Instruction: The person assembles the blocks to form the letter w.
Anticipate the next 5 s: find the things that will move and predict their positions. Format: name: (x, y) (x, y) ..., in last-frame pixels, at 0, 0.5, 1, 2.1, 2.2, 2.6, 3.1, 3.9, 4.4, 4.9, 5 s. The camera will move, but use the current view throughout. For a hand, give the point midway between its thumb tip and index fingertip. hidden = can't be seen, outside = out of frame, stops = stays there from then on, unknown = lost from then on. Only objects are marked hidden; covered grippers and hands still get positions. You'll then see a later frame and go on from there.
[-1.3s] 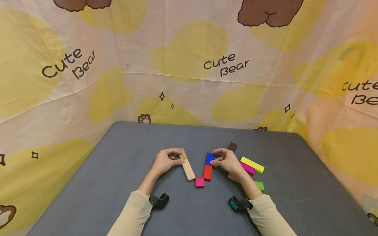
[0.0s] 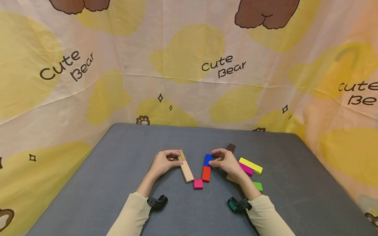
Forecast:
light green square block: (258, 186) (258, 186) (258, 186) (258, 185) (258, 186) (258, 186) (258, 187) (246, 174) (225, 159) (217, 152) (216, 152)
right hand: (208, 158) (218, 152) (249, 170) (257, 186) (257, 186) (257, 186) (258, 186) (245, 175) (224, 160) (216, 153) (216, 153)

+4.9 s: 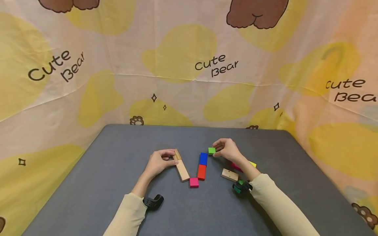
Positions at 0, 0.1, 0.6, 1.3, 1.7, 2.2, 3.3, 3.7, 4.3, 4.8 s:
right hand: (211, 152) (210, 151) (210, 153) (209, 153) (209, 153) (210, 153) (228, 165) (229, 169) (229, 172) (228, 176)

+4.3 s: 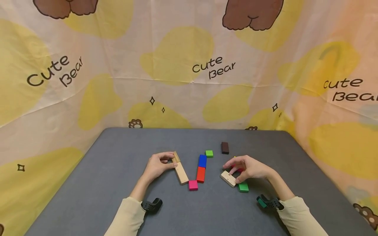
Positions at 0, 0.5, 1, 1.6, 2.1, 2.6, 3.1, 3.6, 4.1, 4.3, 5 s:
wooden block with dark markings: (229, 178) (228, 179) (227, 178) (225, 176) (225, 170) (226, 166) (222, 162) (220, 160) stops
right hand: (228, 174) (226, 178) (224, 178) (224, 175) (223, 171) (224, 167) (220, 162) (218, 161) (217, 161) (217, 161) (228, 160)

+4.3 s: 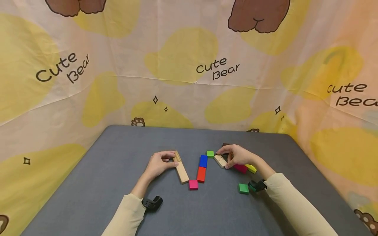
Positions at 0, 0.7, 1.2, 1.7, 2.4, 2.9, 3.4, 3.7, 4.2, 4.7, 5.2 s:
right hand: (219, 161) (230, 160) (237, 164) (237, 164) (237, 164) (237, 168) (236, 169) (236, 169) (235, 169) (234, 168) (232, 168)

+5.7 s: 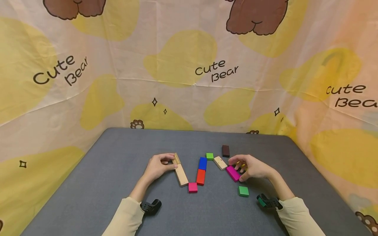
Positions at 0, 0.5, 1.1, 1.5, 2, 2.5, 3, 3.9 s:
right hand: (231, 171) (229, 171) (228, 171) (227, 172) (228, 172) (230, 171) (237, 178) (239, 185)

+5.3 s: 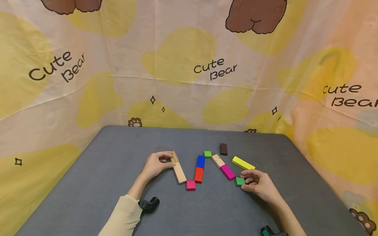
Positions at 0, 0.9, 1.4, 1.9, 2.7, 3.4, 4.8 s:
right hand: (239, 181) (239, 181) (239, 181) (246, 176) (252, 165) (242, 164) (239, 164)

